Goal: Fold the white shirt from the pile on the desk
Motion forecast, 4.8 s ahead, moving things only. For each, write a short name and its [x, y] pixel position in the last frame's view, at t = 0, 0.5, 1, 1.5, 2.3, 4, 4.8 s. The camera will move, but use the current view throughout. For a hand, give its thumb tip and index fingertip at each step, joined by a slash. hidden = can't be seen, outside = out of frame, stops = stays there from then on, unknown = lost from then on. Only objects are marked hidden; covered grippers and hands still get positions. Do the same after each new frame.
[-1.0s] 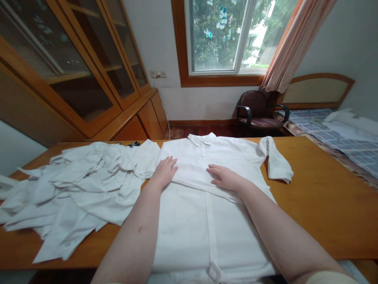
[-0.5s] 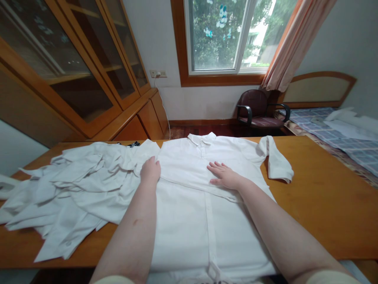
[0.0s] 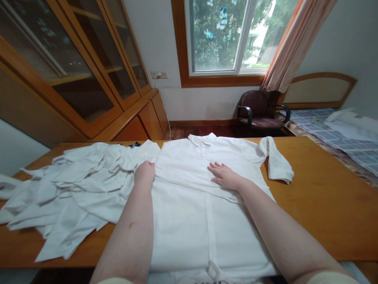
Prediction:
left hand: [154, 164]/[153, 167] [158, 162]/[155, 168] [154, 163]/[154, 166] [180, 170]/[176, 159] [173, 165]/[167, 157] unknown
right hand: [211, 179]/[208, 167] [214, 192]/[208, 167] [212, 182]/[208, 168] [214, 194]/[208, 168] [223, 200]/[215, 168] [272, 178]/[280, 176] [226, 193]/[216, 190]

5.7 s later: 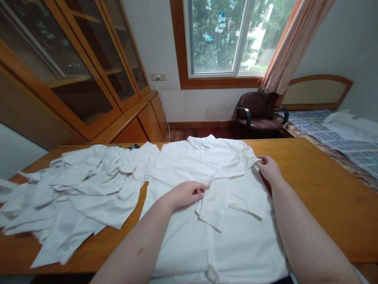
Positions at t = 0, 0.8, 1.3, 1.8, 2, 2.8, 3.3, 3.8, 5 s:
left hand: [202, 197]/[209, 189] [206, 206]/[203, 201] [210, 209]/[207, 204] [209, 207]/[209, 208] [200, 192]/[201, 191] [178, 175]/[179, 170] [183, 178]/[182, 177] [177, 172]/[176, 175] [180, 174]/[177, 177]
right hand: [256, 163]/[257, 159] [263, 166]/[263, 165] [254, 161]/[253, 160] [255, 163]/[254, 162] [257, 164]/[256, 162] [257, 167]/[258, 165] [256, 166]/[257, 165] [257, 166]/[257, 164] [236, 135]/[237, 139]

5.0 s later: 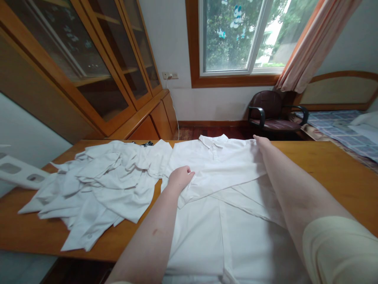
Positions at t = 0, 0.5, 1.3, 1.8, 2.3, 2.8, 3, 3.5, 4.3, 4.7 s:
left hand: [193, 173]/[189, 175] [193, 172]/[189, 175] [191, 172]/[187, 175] [192, 173]/[187, 175] [191, 172]/[187, 175] [190, 171]/[186, 174] [190, 171]/[185, 174] [208, 193]/[210, 182] [208, 188]/[207, 190] [207, 189]/[207, 191]
right hand: [251, 135]/[252, 140] [259, 138]/[261, 138] [256, 144]/[259, 147] [257, 149]/[264, 154] [267, 175]/[273, 176] [276, 172]/[277, 172] [278, 175]/[274, 174] [272, 167]/[275, 173] [275, 171]/[274, 172] [279, 173]/[277, 176]

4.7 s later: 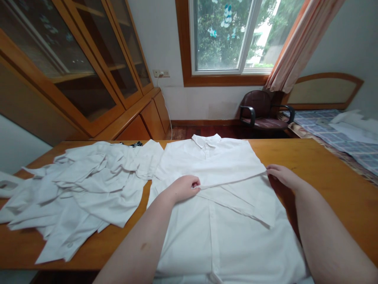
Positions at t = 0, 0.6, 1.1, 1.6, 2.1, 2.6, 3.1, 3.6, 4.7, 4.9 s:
left hand: [197, 189]/[197, 190] [197, 189]/[198, 190] [198, 191]/[199, 191] [199, 192]/[200, 191] [196, 181]/[193, 184] [202, 190]/[203, 171] [184, 174]/[185, 167] [181, 175]/[180, 165] [164, 182]/[161, 183] [162, 181]/[161, 183]
right hand: [266, 170]/[265, 173] [259, 163]/[261, 170] [261, 163]/[260, 165] [258, 164]/[253, 158] [252, 167]/[256, 159] [239, 173]/[237, 162] [243, 169]/[247, 158] [242, 166]/[246, 156] stops

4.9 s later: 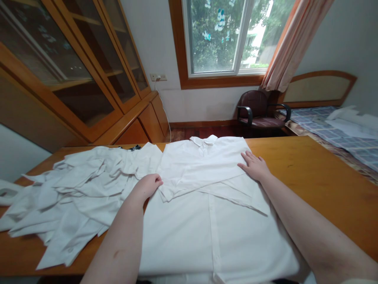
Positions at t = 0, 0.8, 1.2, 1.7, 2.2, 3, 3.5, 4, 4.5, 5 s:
left hand: [161, 183]/[160, 185] [170, 200]/[173, 200] [167, 202]/[170, 204] [173, 196]/[169, 201] [183, 165]/[179, 155] [182, 156]/[176, 148] [183, 156]/[176, 148] [183, 156]/[176, 149] [177, 154]/[169, 148] [178, 166]/[174, 158]
right hand: [239, 163]/[242, 154] [239, 163]/[242, 154] [239, 163]/[242, 154] [239, 163]/[242, 154] [239, 163]/[242, 154] [239, 163]/[245, 153] [232, 154]/[236, 146] [238, 146]/[251, 143] [235, 146]/[244, 140] [234, 158]/[235, 153]

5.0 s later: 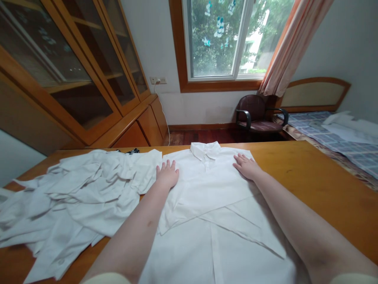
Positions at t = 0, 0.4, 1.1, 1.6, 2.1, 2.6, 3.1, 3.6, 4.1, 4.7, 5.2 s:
left hand: [177, 170]/[174, 162] [190, 160]/[184, 156] [196, 159]/[193, 157] [199, 163]/[193, 149] [196, 157]/[197, 154] [203, 172]/[202, 172] [197, 180]/[197, 177] [195, 178]/[198, 174] [194, 173]/[197, 172] [196, 164]/[197, 164] [206, 163]/[201, 161]
right hand: [234, 163]/[235, 157] [226, 153]/[229, 151] [222, 155]/[224, 151] [222, 157]/[223, 153] [226, 158]/[223, 156] [212, 170]/[214, 170] [213, 174]/[215, 176] [212, 172]/[214, 173] [206, 178]/[204, 175] [207, 166]/[208, 168] [209, 163]/[211, 167]

